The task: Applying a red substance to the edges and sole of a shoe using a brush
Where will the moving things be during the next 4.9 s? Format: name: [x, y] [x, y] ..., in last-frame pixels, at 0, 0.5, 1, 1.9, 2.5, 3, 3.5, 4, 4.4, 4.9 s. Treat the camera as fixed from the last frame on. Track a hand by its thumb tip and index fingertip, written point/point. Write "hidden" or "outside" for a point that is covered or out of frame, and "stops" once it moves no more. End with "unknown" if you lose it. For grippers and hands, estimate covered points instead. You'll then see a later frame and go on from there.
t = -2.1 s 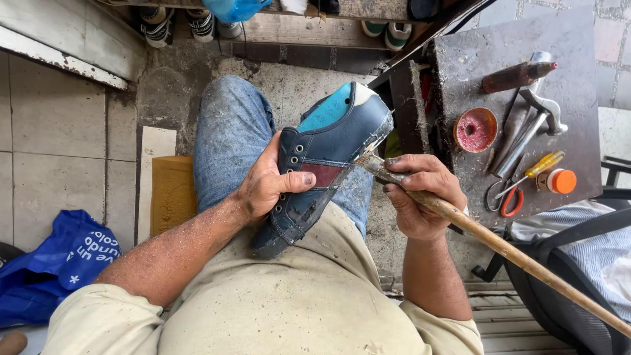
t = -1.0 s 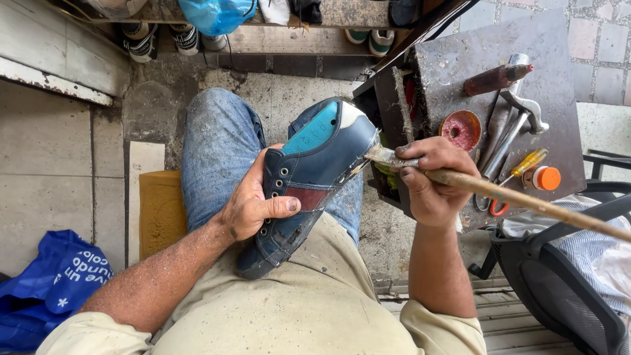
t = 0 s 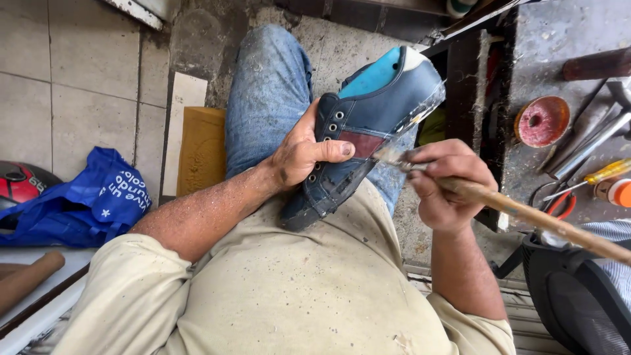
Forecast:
navy blue sneaker: [361, 136] [369, 133] [375, 129] [363, 131] [366, 135] [361, 139] [316, 94] [314, 102] [318, 105] [457, 122]
long wooden-handled brush: [505, 204] [495, 210] [493, 226] [491, 250] [498, 224] [497, 258] outside outside outside outside
left hand: [355, 144]/[348, 106] [365, 143]/[354, 100] [375, 144]/[356, 86] [367, 142]/[349, 89] [370, 148]/[353, 92] [350, 151]/[351, 102] [308, 96]/[314, 56] [308, 101]/[309, 60] [311, 104]/[312, 66] [447, 132]/[470, 87]
right hand: [411, 173]/[430, 175] [406, 187]/[426, 186] [394, 200]/[417, 206] [403, 182]/[423, 188] [403, 199]/[425, 200] [360, 233]/[374, 228] [577, 141]/[586, 138] [567, 121]/[575, 126] [574, 122]/[579, 129] [569, 112]/[576, 116]

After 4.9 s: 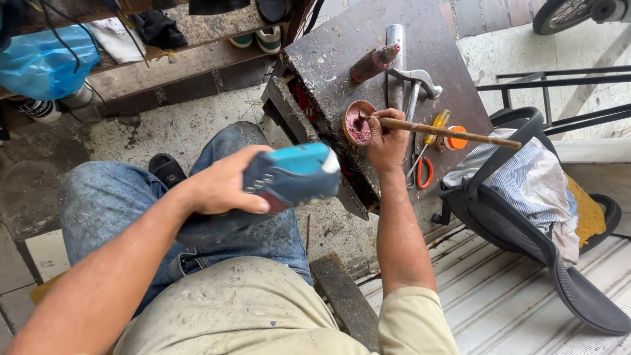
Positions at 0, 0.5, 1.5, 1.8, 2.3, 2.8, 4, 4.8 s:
navy blue sneaker: [276, 189] [338, 169] [336, 167] [336, 166] [336, 165] [335, 165] [303, 181] [153, 203]
long wooden-handled brush: [440, 131] [444, 135] [441, 107] [454, 105] [441, 77] [440, 83] [512, 205] [352, 286]
left hand: [267, 209]/[273, 151] [334, 185]/[348, 138] [329, 184]/[336, 137] [331, 183]/[339, 122] [330, 182]/[339, 124] [331, 181]/[339, 124] [292, 196]/[303, 136] [151, 192]/[111, 164]
right hand: [372, 115]/[378, 116] [368, 121]/[376, 120] [359, 119]/[369, 114] [371, 109]/[383, 108] [361, 104]/[373, 104] [358, 106]/[367, 103] [465, 160]/[474, 163] [254, 290]/[275, 266]

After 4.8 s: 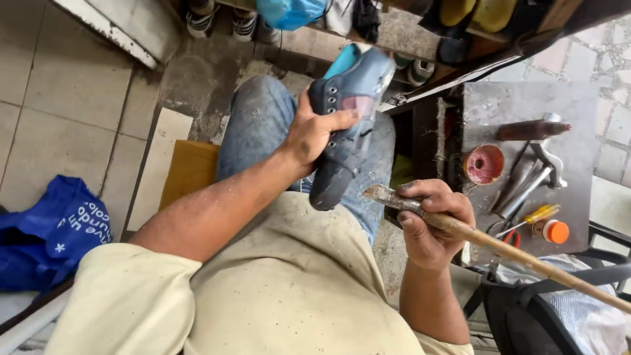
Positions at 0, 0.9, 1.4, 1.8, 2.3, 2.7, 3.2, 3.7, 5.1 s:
navy blue sneaker: [350, 123] [368, 134] [371, 136] [372, 140] [374, 138] [369, 134] [370, 137] [298, 120] [278, 123]
long wooden-handled brush: [501, 248] [491, 226] [502, 216] [510, 184] [492, 207] [468, 265] [488, 234] [523, 207] [533, 155]
dark red squeeze bottle: [529, 130] [529, 130] [529, 130] [529, 130] [529, 130] [529, 130] [529, 130] [529, 130] [519, 184]
left hand: [368, 114]/[338, 84] [378, 142]/[348, 92] [377, 148]/[350, 93] [385, 146]/[355, 89] [380, 152]/[354, 96] [377, 144]/[346, 95] [375, 146]/[354, 103] [292, 120]/[293, 87] [269, 115]/[284, 117]
right hand: [406, 216]/[432, 209] [412, 189]/[435, 187] [421, 178]/[444, 175] [435, 182]/[452, 175] [409, 209]/[427, 201] [388, 229]/[403, 232] [416, 197]/[441, 198] [478, 235]/[483, 235] [505, 192]/[523, 184]

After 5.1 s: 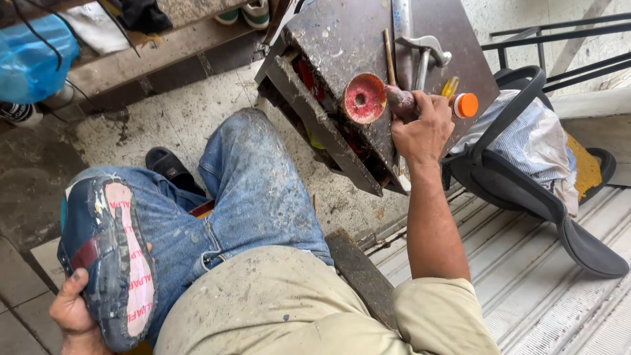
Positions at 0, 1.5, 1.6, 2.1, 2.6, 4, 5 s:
navy blue sneaker: [110, 256] [104, 271] [103, 270] [106, 268] [107, 268] [112, 262] [156, 254]
long wooden-handled brush: [392, 81] [392, 81] [392, 81] [392, 81] [392, 81] [404, 122] [465, 88]
dark red squeeze bottle: [404, 103] [390, 103] [390, 103] [394, 102] [399, 95] [359, 39] [359, 39]
left hand: [82, 273]/[117, 233] [73, 286]/[111, 240] [73, 286]/[111, 241] [73, 283]/[111, 239] [74, 283]/[113, 240] [82, 274]/[116, 235] [143, 263]/[119, 224]
right hand: [398, 117]/[409, 98] [403, 115]/[397, 94] [405, 112]/[398, 96] [408, 115]/[404, 96] [395, 113]/[408, 93] [408, 153]/[404, 141] [383, 94]/[388, 92]

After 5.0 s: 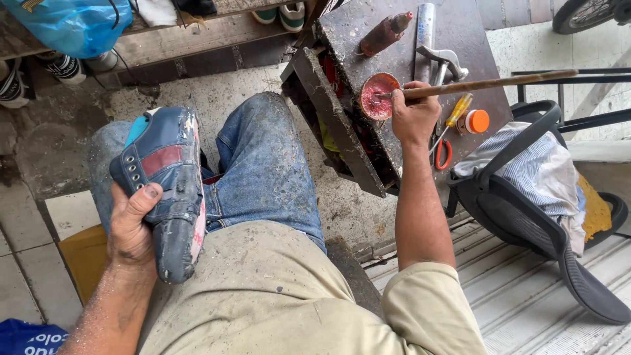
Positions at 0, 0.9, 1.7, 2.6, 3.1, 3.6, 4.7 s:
navy blue sneaker: [166, 187] [206, 161] [216, 172] [216, 166] [225, 165] [241, 173] [238, 178]
long wooden-handled brush: [475, 86] [353, 284] [339, 261] outside [349, 278] [386, 249] [322, 317]
left hand: [154, 189]/[138, 155] [217, 158]/[177, 131] [234, 180]/[177, 137] [232, 169]/[171, 131] [228, 173]/[195, 132] [239, 187]/[199, 134] [243, 199]/[209, 137]
right hand: [398, 90]/[403, 89] [330, 244]/[351, 227] [313, 215]/[335, 195] [279, 309]/[296, 313] [319, 210]/[340, 205] [317, 220]/[338, 207] [299, 266]/[315, 264]

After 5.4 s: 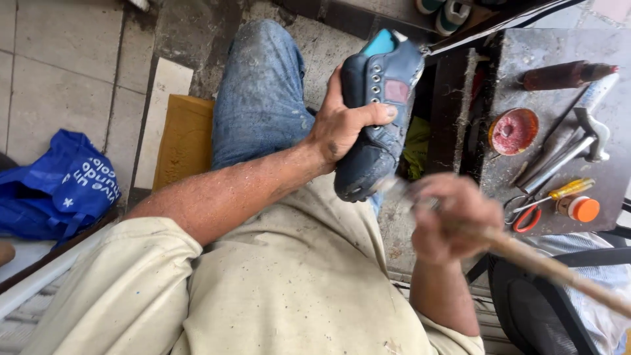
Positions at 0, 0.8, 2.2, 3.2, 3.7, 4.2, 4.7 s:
navy blue sneaker: [377, 110] [356, 137] [423, 148] [408, 153] [418, 149] [417, 147] [406, 151]
long wooden-handled brush: [508, 247] [624, 212] [625, 259] [601, 273] [470, 280] [485, 278] [604, 273]
left hand: [389, 112]/[369, 74] [380, 110]/[369, 97] [403, 169]/[443, 115] [385, 165]/[429, 119] [384, 185]/[416, 122] [379, 179]/[409, 122] [368, 172]/[407, 126]
right hand: [422, 201]/[469, 201] [533, 148]/[543, 153] [543, 225]/[567, 225] [497, 217]/[520, 221] [424, 226]/[428, 234] [431, 218]/[444, 238] [496, 197]/[524, 206]

